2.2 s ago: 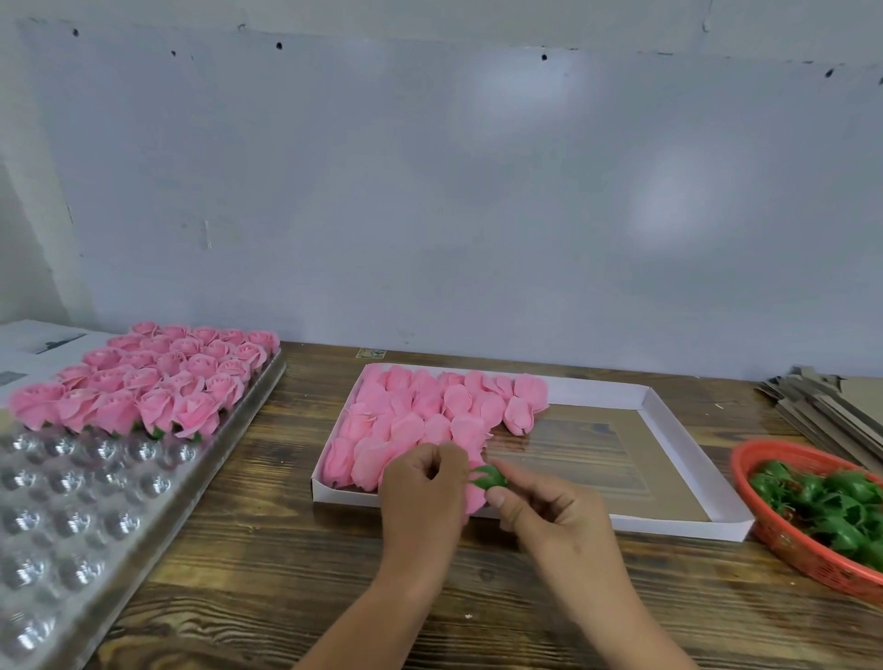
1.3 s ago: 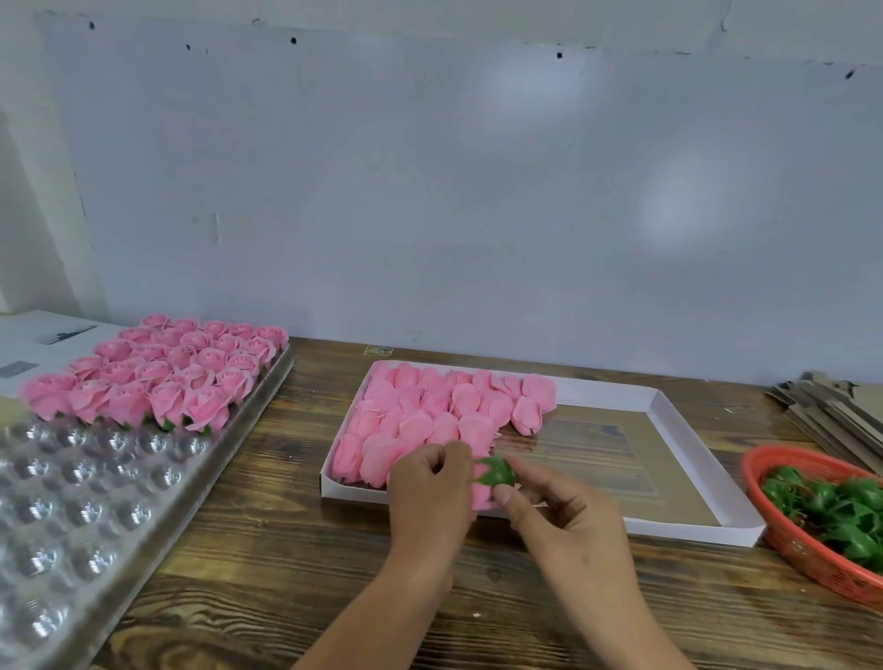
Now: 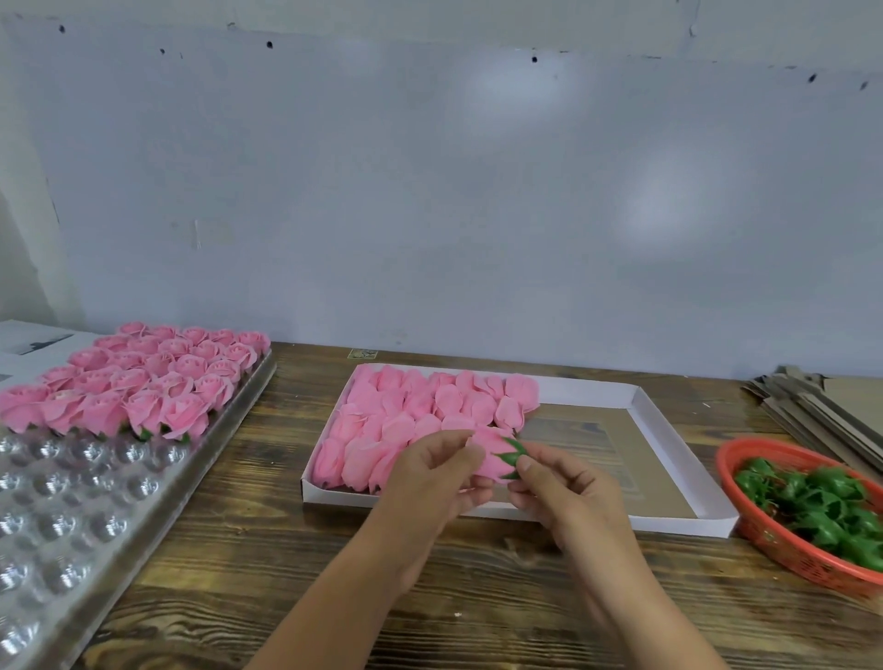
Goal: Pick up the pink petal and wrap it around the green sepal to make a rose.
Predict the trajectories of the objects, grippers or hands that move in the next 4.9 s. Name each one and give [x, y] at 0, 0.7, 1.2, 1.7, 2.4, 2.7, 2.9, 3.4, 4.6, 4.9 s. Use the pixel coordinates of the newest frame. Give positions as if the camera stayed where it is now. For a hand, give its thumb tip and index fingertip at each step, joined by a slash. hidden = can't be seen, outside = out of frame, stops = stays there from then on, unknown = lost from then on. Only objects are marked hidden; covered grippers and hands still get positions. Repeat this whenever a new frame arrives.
pink rose with green sepal: [494, 455] [494, 459] [494, 465] [490, 464] [485, 482] [501, 470] [478, 487] [509, 467] [494, 485] [517, 463]
left hand: [484, 444]/[497, 435] [495, 460]/[488, 439] [547, 496]/[530, 461] [523, 469]/[537, 456] [531, 489]/[531, 464] [522, 454]/[510, 411] [519, 460]/[531, 463] [520, 452]/[521, 412] [542, 483]/[542, 455] [540, 508]/[530, 454]
right hand: [518, 464]/[508, 449] [515, 484]/[501, 457] [479, 502]/[499, 465] [500, 503]/[470, 474] [471, 525]/[466, 474] [475, 510]/[480, 462] [465, 526]/[459, 481] [502, 497]/[475, 466] [492, 514]/[472, 496] [513, 498]/[480, 475]

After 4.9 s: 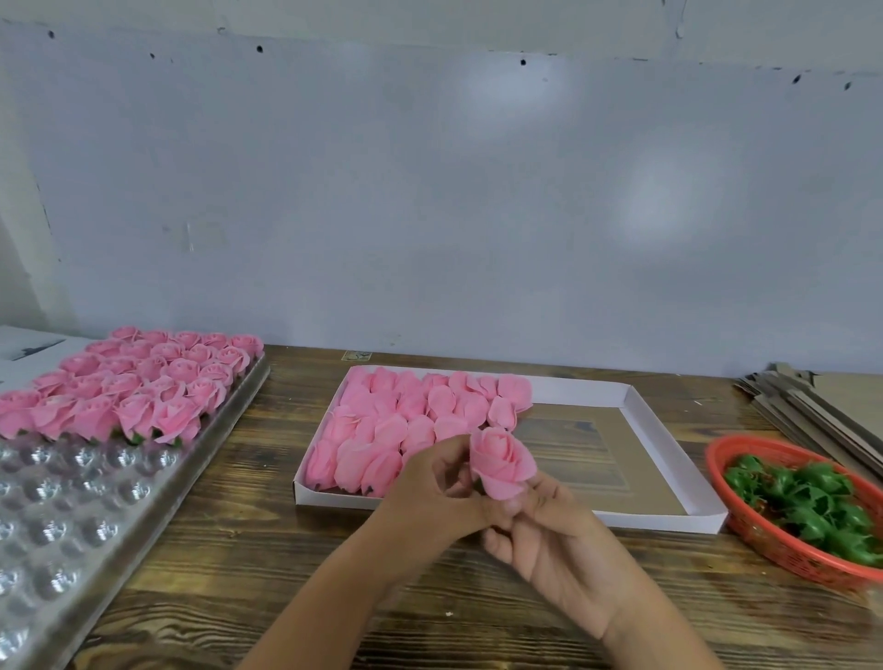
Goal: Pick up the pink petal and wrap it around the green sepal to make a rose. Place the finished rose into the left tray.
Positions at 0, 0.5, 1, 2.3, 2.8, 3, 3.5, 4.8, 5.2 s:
pink rose with green sepal: [502, 463] [370, 396] [100, 431] [160, 451] stops
pink rosebud: hidden [449, 473] [449, 473] [449, 473] [449, 473] [449, 473] [446, 471] [441, 453] [441, 460]
left hand: [528, 507]/[519, 454] [407, 416]/[400, 390] [112, 476]/[95, 445] [142, 478]/[159, 456] [348, 460]/[360, 457] [431, 505]/[433, 494] [423, 506]/[433, 502] [466, 419]/[480, 422] [443, 407]/[483, 431]
right hand: [500, 497]/[469, 475] [502, 484]/[460, 462] [489, 497]/[454, 467] [491, 495]/[461, 464] [503, 490]/[490, 478] [527, 475]/[523, 465] [439, 458]/[463, 481] [439, 500]/[485, 406] [431, 498]/[447, 462]

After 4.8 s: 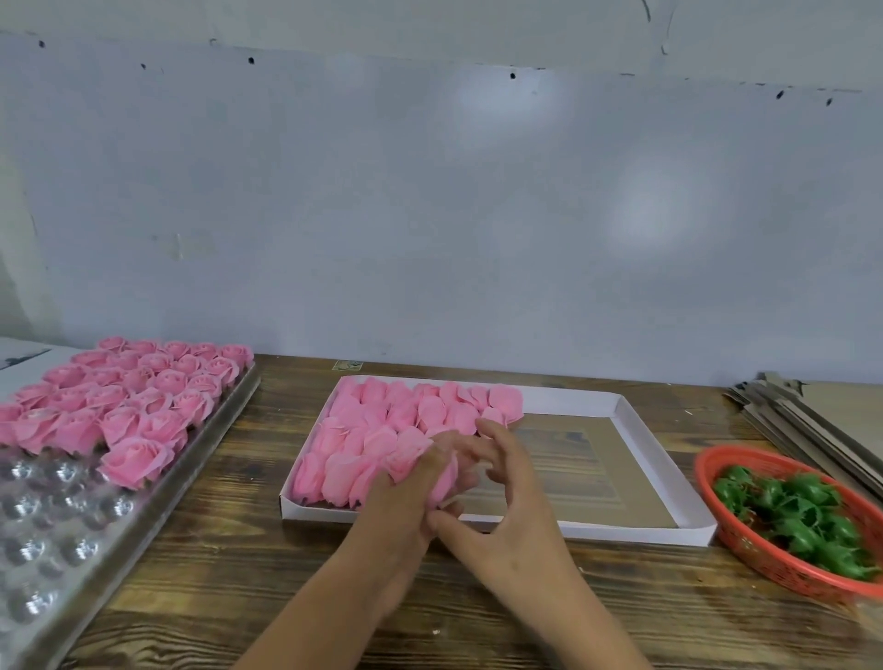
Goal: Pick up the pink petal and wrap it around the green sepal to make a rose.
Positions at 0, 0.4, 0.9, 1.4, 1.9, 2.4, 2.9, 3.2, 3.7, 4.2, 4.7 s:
pink rosebud: [425, 470] [425, 476] [412, 470] [419, 465] [422, 485] [426, 504] [438, 470] [424, 487] [405, 475] [413, 491] [429, 504]
left hand: [452, 433]/[468, 435] [429, 421]/[470, 444] [449, 446]/[473, 448] [464, 455]/[479, 454] [475, 476]/[469, 474] [413, 442]/[412, 487] [490, 479]/[463, 435] [469, 477]/[486, 474] [451, 453]/[469, 466] [444, 445]/[463, 470] [440, 447]/[447, 486]
right hand: [424, 516]/[471, 420] [416, 514]/[434, 476] [411, 511]/[420, 472] [434, 493]/[416, 485] [434, 500]/[407, 498] [433, 476]/[408, 490] [453, 468]/[416, 465] [441, 477]/[405, 478] [415, 492]/[405, 509] [424, 475]/[393, 498] [439, 469]/[394, 523]

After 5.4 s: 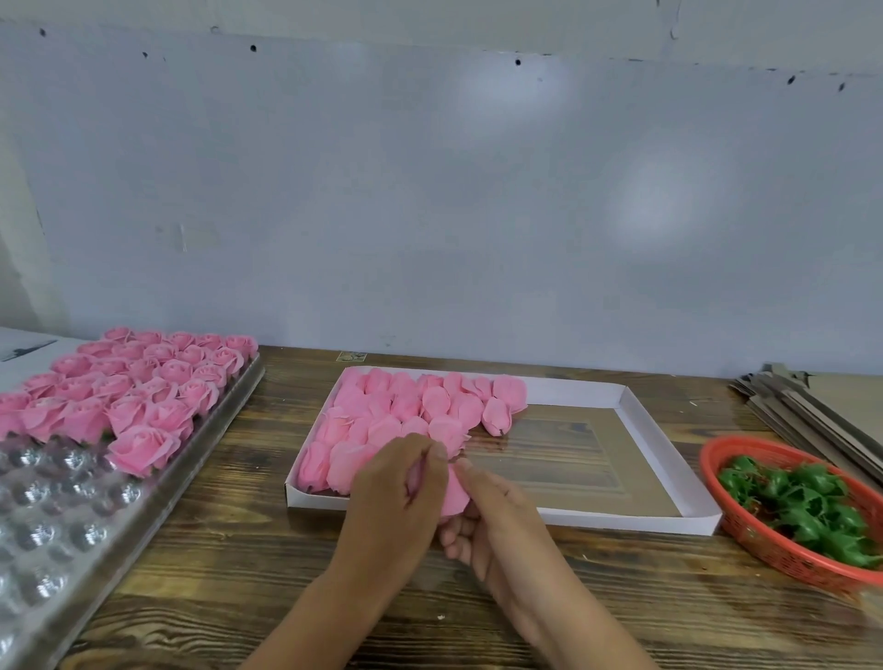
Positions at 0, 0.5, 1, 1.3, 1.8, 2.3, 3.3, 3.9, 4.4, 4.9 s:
left hand: [434, 441]/[441, 475] [438, 455]/[445, 474] [428, 445]/[441, 475] [430, 445]/[433, 487] [414, 439]/[415, 485] stops
right hand: [451, 461]/[424, 489] [441, 464]/[420, 497] [445, 473]/[433, 466] [457, 470]/[436, 473] [746, 485]/[735, 489] [728, 492]/[735, 503] [775, 492]/[748, 471] [784, 490]/[753, 465] [823, 487]/[816, 460] [820, 406]/[814, 442]

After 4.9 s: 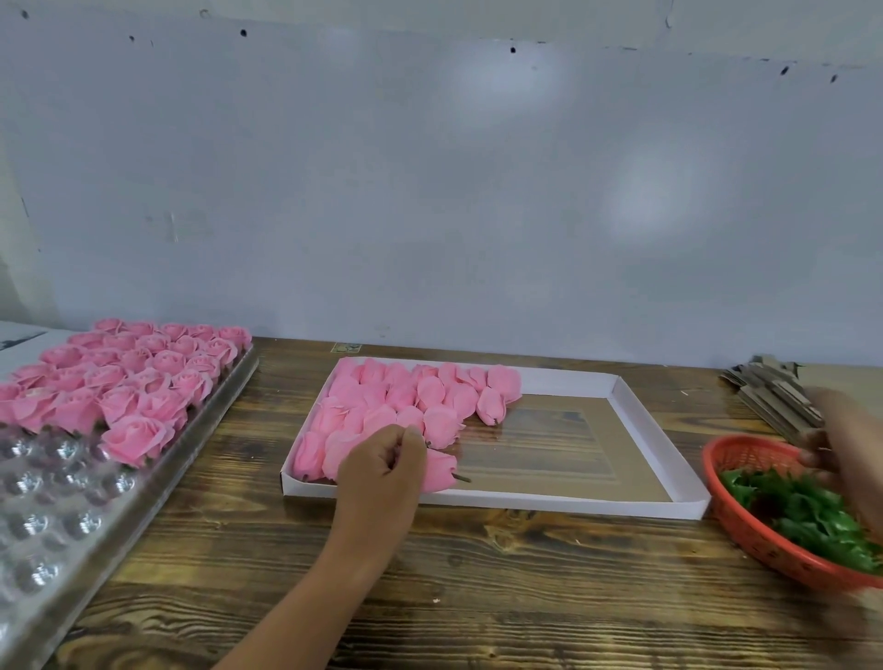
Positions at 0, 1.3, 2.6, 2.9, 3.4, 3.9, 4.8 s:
green sepal: hidden [493, 473] [460, 474] [462, 472] [455, 479] [461, 475] [464, 477]
left hand: [409, 427]/[411, 472] [404, 430]/[409, 472] [419, 439]/[439, 473] [419, 439]/[433, 478] stops
right hand: [807, 394]/[802, 429] [500, 448]/[461, 468] [469, 484]/[456, 456] [471, 481]/[456, 455] [462, 485]/[448, 447] [477, 482]/[471, 476] [452, 501]/[455, 448]

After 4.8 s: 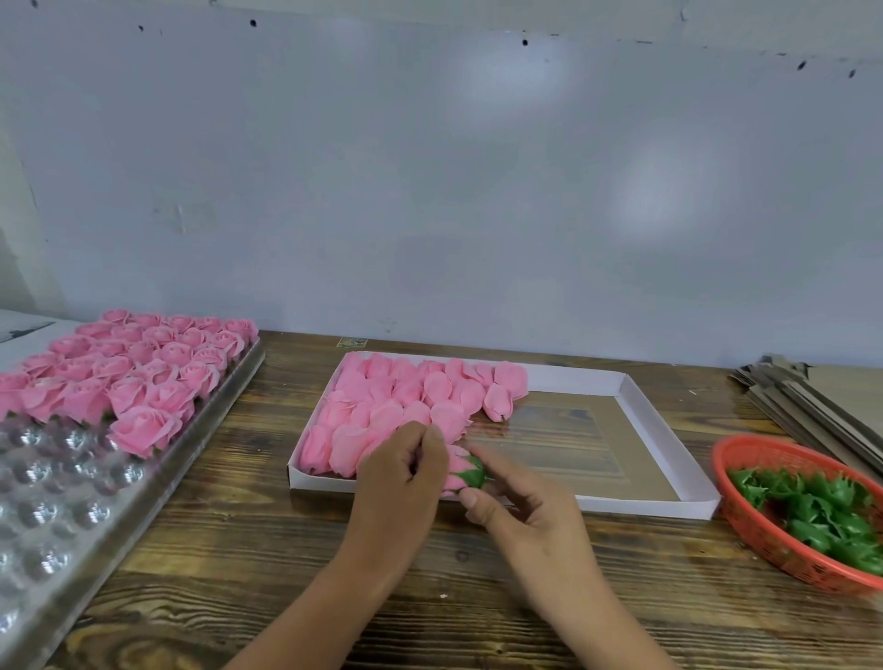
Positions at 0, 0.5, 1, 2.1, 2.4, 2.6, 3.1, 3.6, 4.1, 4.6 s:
pink rosebud: [454, 468] [459, 466] [464, 469] [474, 455] [469, 453] [461, 460] [467, 453] [456, 444] [473, 442] [454, 451]
green sepal: [473, 472] [480, 467] [484, 473] [506, 454] [504, 453] [495, 460] [501, 449] [485, 459] [498, 460] hidden
left hand: [434, 427]/[439, 471] [433, 427]/[437, 468] [445, 430]/[445, 467] [471, 440]/[479, 435] [490, 451]/[484, 427] [496, 456]/[489, 432] [497, 462]/[490, 420] [478, 438]/[476, 408] [476, 426]/[464, 391] [493, 447]/[502, 428]
right hand: [461, 496]/[464, 443] [468, 500]/[471, 452] [479, 490]/[473, 440] [485, 473]/[496, 431] [485, 470]/[490, 433] [479, 477]/[484, 435] [500, 462]/[493, 429] [491, 471]/[484, 442] [483, 478]/[486, 440] [454, 499]/[454, 463]

